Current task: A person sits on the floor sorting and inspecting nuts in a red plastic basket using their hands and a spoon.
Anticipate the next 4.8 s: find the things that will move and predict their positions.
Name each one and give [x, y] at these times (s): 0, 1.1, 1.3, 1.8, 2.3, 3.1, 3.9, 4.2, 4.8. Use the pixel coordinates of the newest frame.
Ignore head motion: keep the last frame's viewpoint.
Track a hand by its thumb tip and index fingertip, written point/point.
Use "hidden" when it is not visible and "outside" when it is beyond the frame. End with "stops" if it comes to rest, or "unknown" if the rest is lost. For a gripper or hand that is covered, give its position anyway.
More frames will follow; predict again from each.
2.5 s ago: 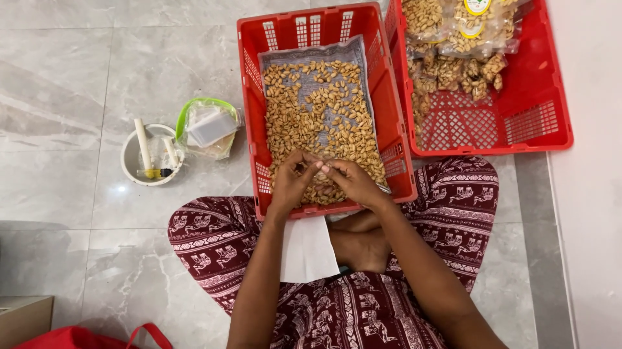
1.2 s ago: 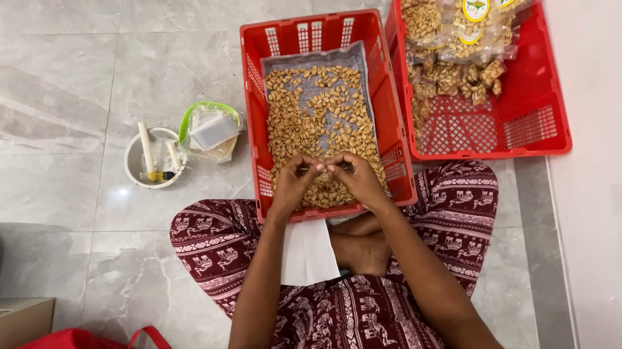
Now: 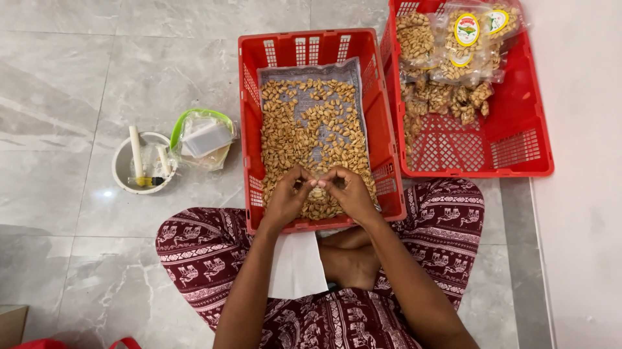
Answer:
small clear plastic bag of nuts: [317, 191] [320, 189] [321, 188] [316, 189] [316, 181] [322, 190] [317, 191] [318, 173] [319, 179]
left hand: [315, 181]/[314, 183] [317, 181]/[315, 182] [315, 180]/[314, 181] [314, 176]/[312, 179] [309, 173]/[316, 177] [330, 198]/[330, 189] [316, 175]/[328, 187] [316, 182]/[311, 159] [321, 182]/[316, 171]
right hand: [319, 180]/[320, 179] [310, 198]/[306, 192] [310, 198]/[306, 189] [319, 181]/[322, 181] [322, 176]/[322, 175] [322, 168]/[305, 168] [319, 176]/[308, 167] [316, 183]/[321, 151] [325, 168]/[310, 162]

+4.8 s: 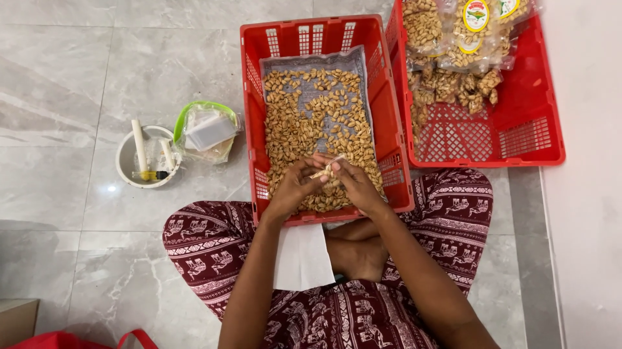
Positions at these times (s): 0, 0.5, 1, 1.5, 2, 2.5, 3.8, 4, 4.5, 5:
small clear plastic bag of nuts: [326, 173] [322, 177] [326, 177] [409, 127] [442, 94] [435, 95] hidden hidden hidden hidden
left hand: [328, 176]/[321, 165] [335, 188]/[336, 174] [337, 194]/[335, 175] [322, 187]/[322, 182] [325, 187]/[324, 180] [323, 185]/[323, 180] [323, 187]/[325, 179] [322, 188]/[324, 178] [319, 186]/[321, 178] [303, 159]/[306, 154]
right hand: [331, 161]/[316, 156] [322, 159]/[311, 172] [328, 164]/[314, 174] [428, 110]/[406, 105] [444, 87]/[439, 94] [434, 98]/[435, 87] [439, 83]/[434, 90] [444, 82]/[434, 87] [433, 105]/[434, 88] [392, 159]/[381, 145]

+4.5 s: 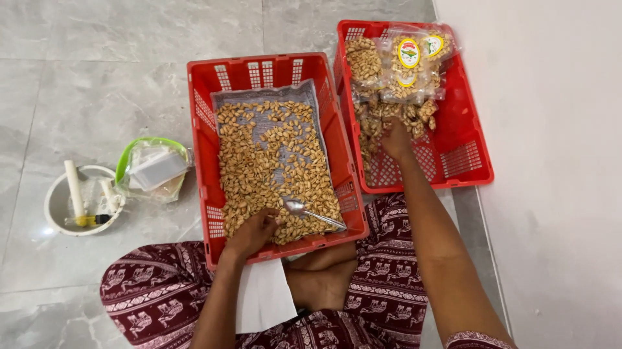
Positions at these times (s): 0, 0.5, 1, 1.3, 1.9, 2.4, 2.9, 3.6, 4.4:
metal spoon: [311, 213] [311, 213] [311, 213] [311, 213] [311, 213] [311, 213] [306, 213] [305, 187] [305, 187]
small clear plastic bag: hidden hidden [152, 172] [150, 173] [151, 182] [248, 208] [253, 207] [268, 203] [269, 202]
left hand: [276, 225]/[279, 215] [258, 200]/[261, 195] [170, 184]/[172, 180] [166, 182]/[166, 185] [161, 183]/[148, 174] [257, 209]/[247, 195] [259, 209]/[252, 196] [258, 208]/[251, 196] [262, 208]/[257, 196]
right hand: [383, 136]/[382, 120] [346, 195]/[334, 183] [336, 221]/[324, 211] [336, 221]/[325, 212] [335, 221]/[324, 214] [327, 220]/[316, 208] [320, 220]/[319, 216] [301, 194]/[292, 193] [294, 195]/[289, 193]

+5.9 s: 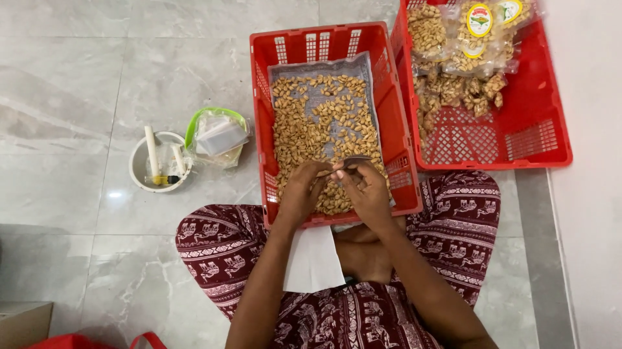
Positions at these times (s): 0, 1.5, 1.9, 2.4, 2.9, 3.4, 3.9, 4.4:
metal spoon: [350, 164] [344, 171] [340, 182] [345, 140] [331, 154] [347, 146] [336, 165] [334, 164]
small clear plastic bag: [330, 174] [327, 176] [322, 182] [320, 179] [318, 178] [315, 175] stops
left hand: [325, 180]/[331, 169] [336, 188]/[333, 174] [333, 187]/[326, 176] [337, 184]/[323, 176] [335, 180]/[321, 174] [331, 180]/[317, 172] [329, 182]/[317, 170] [325, 180]/[314, 159]
right hand: [342, 171]/[338, 169] [338, 173]/[333, 169] [328, 183]/[326, 179] [353, 152]/[348, 148] [339, 159]/[330, 158] [362, 151]/[351, 142] [354, 173]/[342, 165] [355, 176]/[342, 168]

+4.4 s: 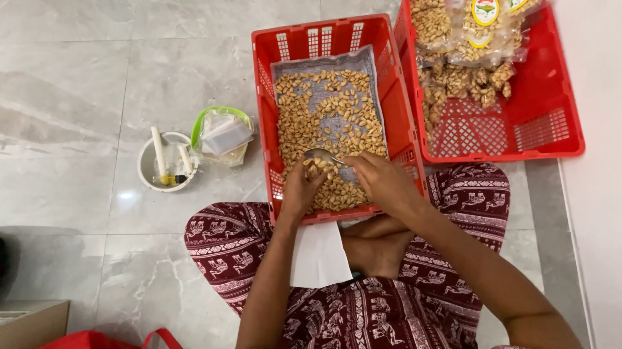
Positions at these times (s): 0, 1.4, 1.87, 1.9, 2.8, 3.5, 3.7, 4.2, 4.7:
metal spoon: [336, 161] [351, 176] [344, 153] [343, 152] [334, 149] [321, 148] [309, 161] [319, 154] [320, 150]
small clear plastic bag: [316, 172] [315, 171] [317, 170] [317, 170] [320, 175] [316, 180] stops
left hand: [328, 176]/[316, 156] [335, 175]/[321, 163] [336, 176]/[320, 164] [335, 176]/[320, 165] [339, 185]/[334, 173] [335, 188]/[326, 155] [337, 191]/[331, 167] [342, 197]/[337, 181] [341, 192]/[335, 170]
right hand: [358, 172]/[344, 164] [367, 181]/[353, 178] [363, 160]/[352, 152] [361, 161]/[351, 153] [333, 160]/[337, 154] [323, 156]/[326, 151] [316, 170]/[314, 163] [321, 160]/[323, 157] [321, 160]/[325, 158]

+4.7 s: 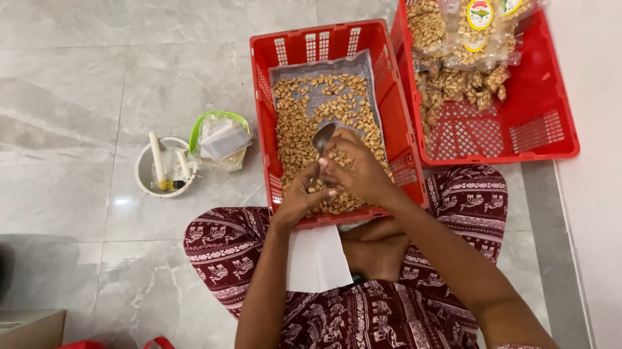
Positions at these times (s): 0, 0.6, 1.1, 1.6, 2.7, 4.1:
metal spoon: [320, 151] [316, 159] [313, 160] [339, 138] [326, 162] [315, 153]
small clear plastic bag: [315, 185] [313, 185] [317, 185] [309, 176] [299, 168] [316, 183]
left hand: [341, 193]/[334, 172] [336, 194]/[330, 179] [339, 196]/[335, 185] [329, 180]/[325, 162] [296, 165]/[302, 152] [339, 193]/[335, 184]
right hand: [321, 161]/[325, 159] [316, 171]/[321, 165] [318, 168]/[320, 162] [339, 139]/[335, 136] [315, 181]/[312, 179] [313, 154]/[311, 160]

